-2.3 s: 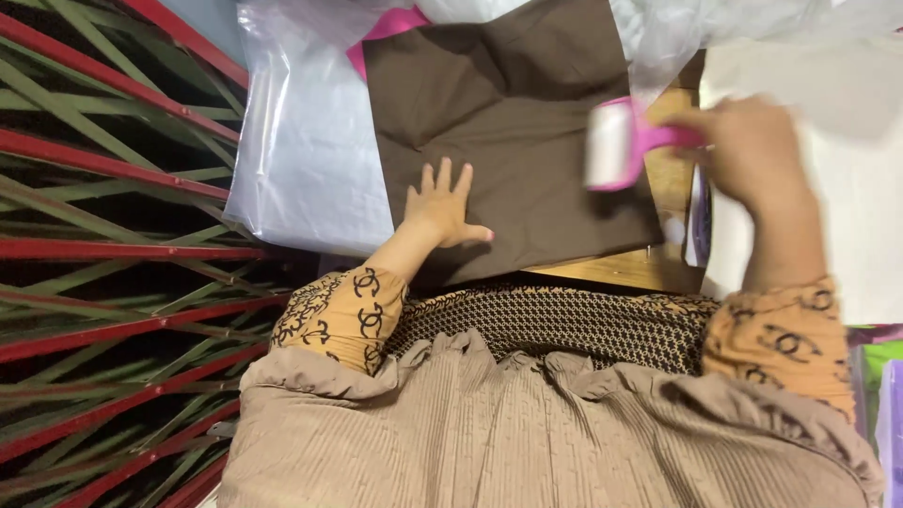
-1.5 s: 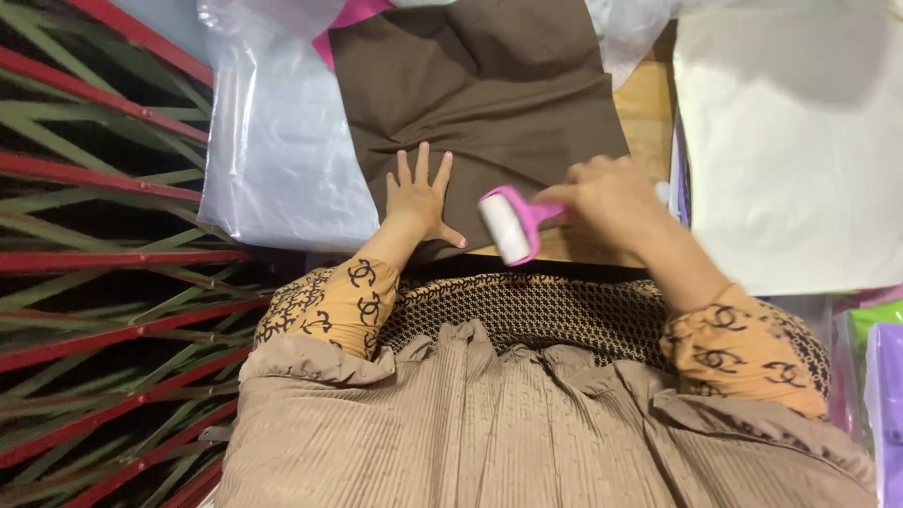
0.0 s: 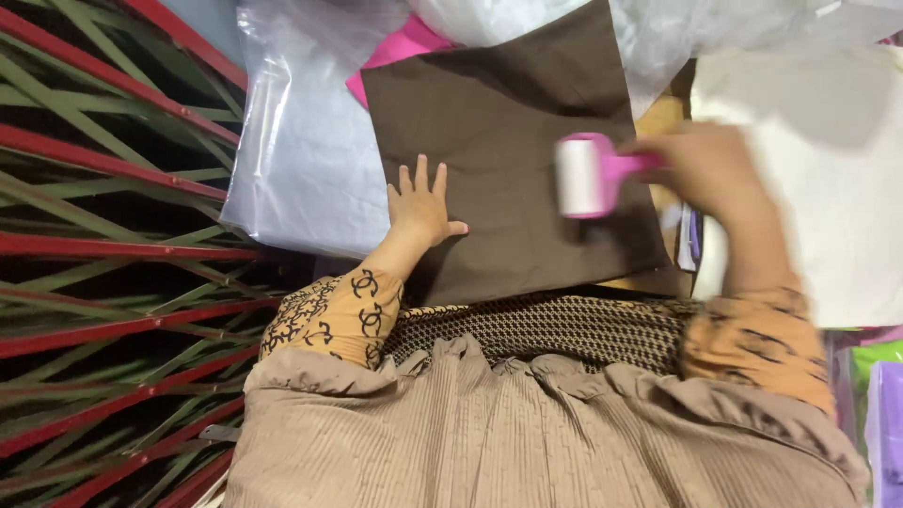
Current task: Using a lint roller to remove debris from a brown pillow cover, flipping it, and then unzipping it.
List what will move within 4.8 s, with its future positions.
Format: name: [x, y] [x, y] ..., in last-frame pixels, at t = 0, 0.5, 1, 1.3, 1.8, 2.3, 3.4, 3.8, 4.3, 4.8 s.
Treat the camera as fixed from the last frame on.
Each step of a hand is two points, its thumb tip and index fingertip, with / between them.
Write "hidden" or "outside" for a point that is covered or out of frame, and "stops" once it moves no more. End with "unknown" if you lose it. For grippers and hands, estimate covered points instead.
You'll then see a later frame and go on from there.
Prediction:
brown pillow cover: [511, 167] [514, 165] [511, 165] [510, 162] [512, 174] [513, 172] [485, 158] [398, 89] [493, 120] [471, 112]
pink lint roller: [604, 172] [697, 144] [600, 149] [671, 108] [578, 37] [563, 44] [636, 67] [591, 119] [659, 130] [505, 154]
left hand: [469, 231]/[441, 167] [466, 237]/[440, 168] [463, 239]/[438, 168] [436, 169]/[402, 133] [384, 107]/[362, 107] [391, 114]/[384, 110] [300, 90]/[287, 90] outside [511, 109]/[493, 35] [451, 248]/[430, 189]
right hand: [639, 180]/[632, 158] [711, 146]/[710, 130] [623, 156]/[627, 134] [709, 140]/[712, 116] [605, 80]/[604, 51] [587, 77]/[586, 50] [684, 116]/[668, 71] [635, 193]/[618, 153] [684, 156]/[678, 140] [543, 154]/[530, 131]

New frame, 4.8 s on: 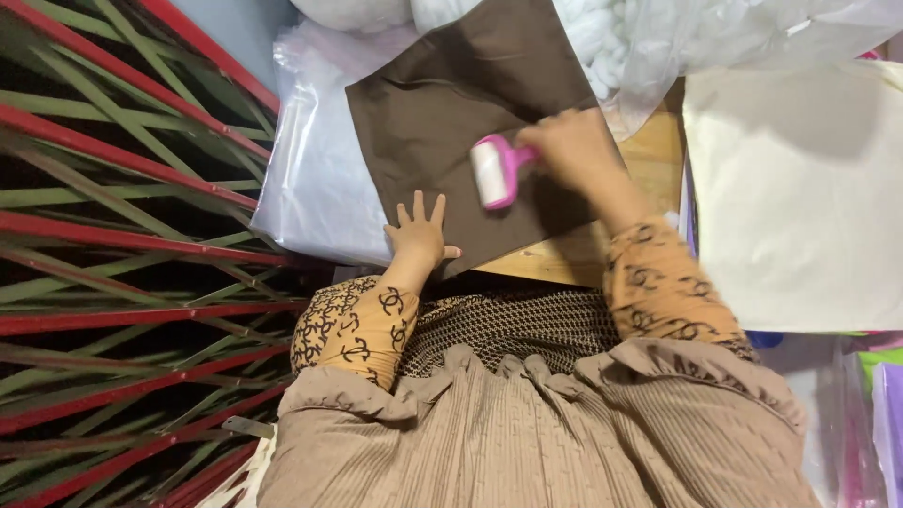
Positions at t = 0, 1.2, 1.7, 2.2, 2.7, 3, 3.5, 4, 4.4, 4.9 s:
brown pillow cover: [477, 130] [481, 140] [480, 137] [483, 140] stops
pink lint roller: [508, 167] [539, 142] [501, 205] [511, 232] [552, 178] [642, 146] [594, 138] [582, 194] [787, 144] [805, 156]
left hand: [459, 254]/[439, 200] [467, 256]/[456, 194] [467, 262]/[451, 197] [481, 260]/[461, 192] [494, 246]/[473, 184] [492, 241]/[470, 178] [491, 234]/[468, 172] [515, 253]/[503, 194] [640, 242]/[635, 189] [704, 229]/[716, 195]
right hand: [542, 166]/[530, 146] [572, 143]/[558, 124] [539, 194]/[525, 185] [555, 223]/[528, 212] [595, 180]/[580, 159] [672, 143]/[653, 128] [614, 140]/[609, 117] [605, 194]/[597, 180] [806, 182]/[819, 154] [757, 203]/[789, 163]

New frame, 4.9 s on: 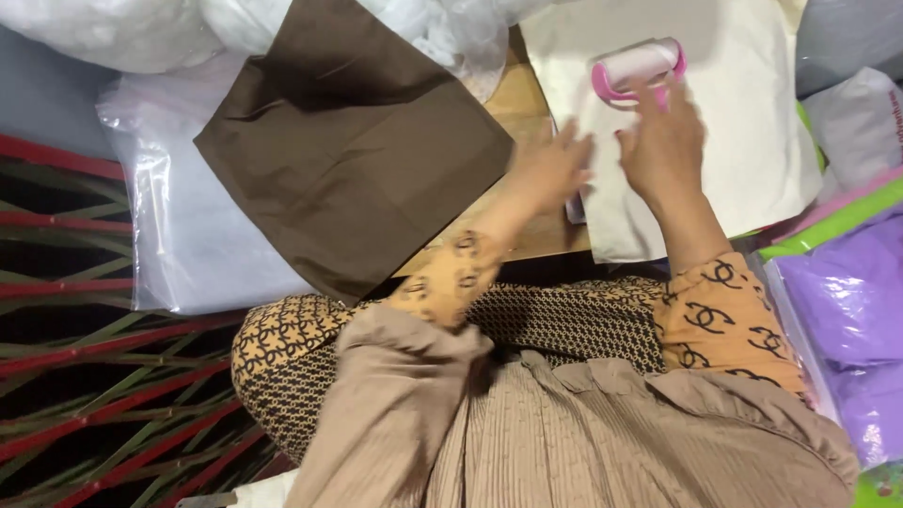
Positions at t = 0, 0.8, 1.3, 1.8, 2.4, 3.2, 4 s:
brown pillow cover: [350, 148] [362, 152] [373, 121] [417, 76] [421, 160] [406, 166] [417, 144]
left hand: [585, 176]/[588, 139] [352, 53]/[301, 4] unknown
right hand: [619, 139]/[636, 90] [501, 152]/[519, 139] [546, 101]/[558, 89] outside [478, 80]/[472, 67] [453, 93]/[449, 58] [477, 182]/[471, 144]

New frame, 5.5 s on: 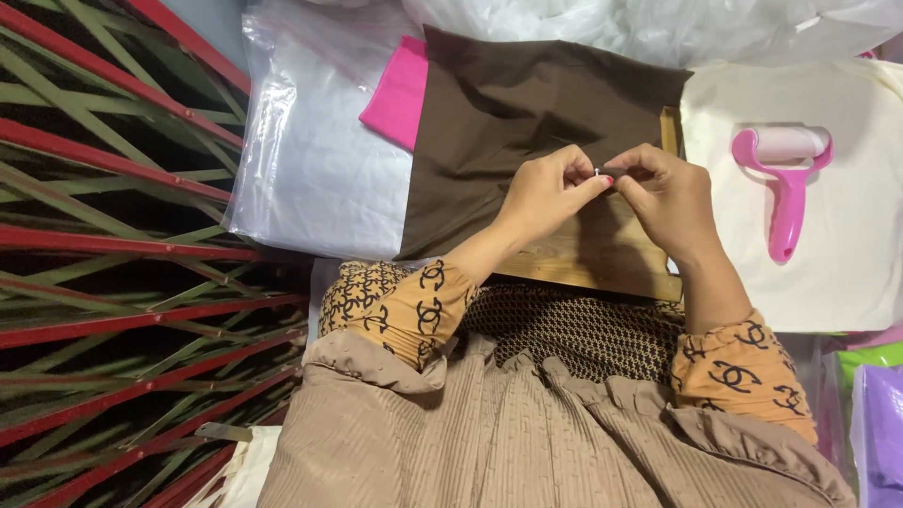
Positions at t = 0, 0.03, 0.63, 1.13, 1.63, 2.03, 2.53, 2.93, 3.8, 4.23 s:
brown pillow cover: [529, 134] [529, 135] [529, 133] [527, 132] [525, 134] [530, 132] [533, 131] [535, 134] [539, 129] [553, 124]
left hand: [602, 183]/[589, 179] [599, 184]/[588, 179] [594, 189]/[584, 175] [596, 187]/[588, 182] [595, 191]/[591, 182] [589, 189]/[589, 188] [580, 196]/[582, 194] [557, 188]/[559, 192] [533, 210]/[518, 172] [482, 161]/[499, 136]
right hand: [615, 181]/[610, 168] [613, 182]/[608, 169] [607, 182]/[602, 170] [609, 183]/[609, 171] [611, 185]/[609, 175] [606, 188]/[607, 179] [621, 179]/[618, 174] [664, 163]/[663, 164] [685, 159]/[684, 158] [713, 159]/[723, 154]

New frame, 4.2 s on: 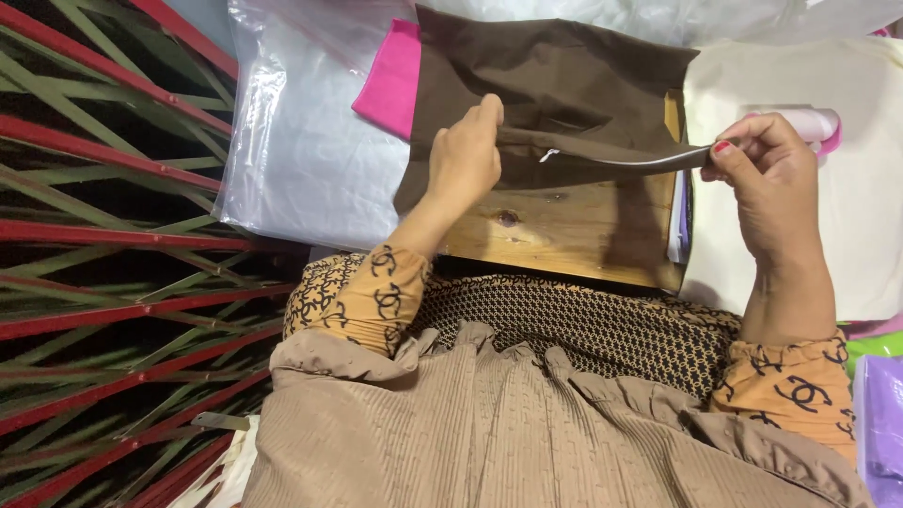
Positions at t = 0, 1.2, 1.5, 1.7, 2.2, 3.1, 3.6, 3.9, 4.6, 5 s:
brown pillow cover: [547, 110] [543, 132] [547, 129] [544, 126] [544, 128] [542, 117] [542, 117] [544, 118] [534, 118] [536, 119]
left hand: [475, 149]/[493, 123] [530, 209]/[521, 201] [553, 228]/[557, 202] [557, 213]/[561, 201] [563, 217]/[565, 204] [574, 194]/[581, 189] [575, 200]/[580, 197] [580, 198]/[582, 197] [590, 196]/[599, 174] [595, 198]/[610, 192]
right hand: [713, 146]/[724, 141] [655, 199]/[659, 186] [602, 217]/[602, 202] [596, 215]/[601, 207] [601, 217]/[599, 207] [580, 204]/[589, 184] [601, 196]/[602, 185] [610, 194]/[617, 181] [615, 188]/[623, 171] [618, 184]/[620, 179]

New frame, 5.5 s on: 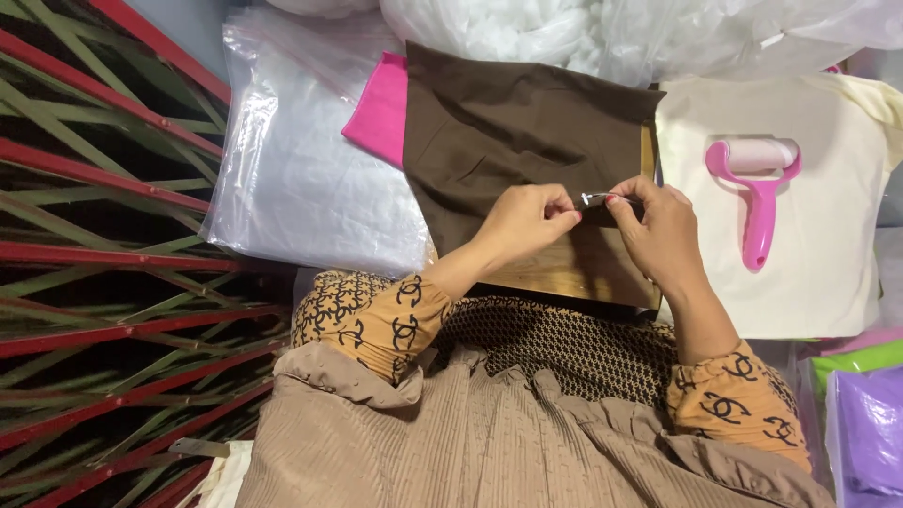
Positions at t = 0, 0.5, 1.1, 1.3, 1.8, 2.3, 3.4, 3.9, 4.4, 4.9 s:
brown pillow cover: [522, 141] [524, 141] [540, 138] [548, 135] [540, 141] [536, 134] [573, 183] [606, 154] [591, 160] [566, 198]
left hand: [573, 218]/[570, 218] [566, 211]/[567, 211] [489, 188]/[502, 199] [444, 168]/[454, 173] [525, 208]/[533, 196] [544, 177]/[555, 172] [419, 195]/[444, 160] [359, 153]/[387, 170] [393, 16]/outside [424, 149]/[430, 161]
right hand: [609, 200]/[611, 200] [582, 211]/[579, 205] [659, 179]/[658, 183] [686, 174]/[688, 175] [638, 191]/[633, 193] [627, 205]/[601, 195] [744, 211]/[724, 176] unknown

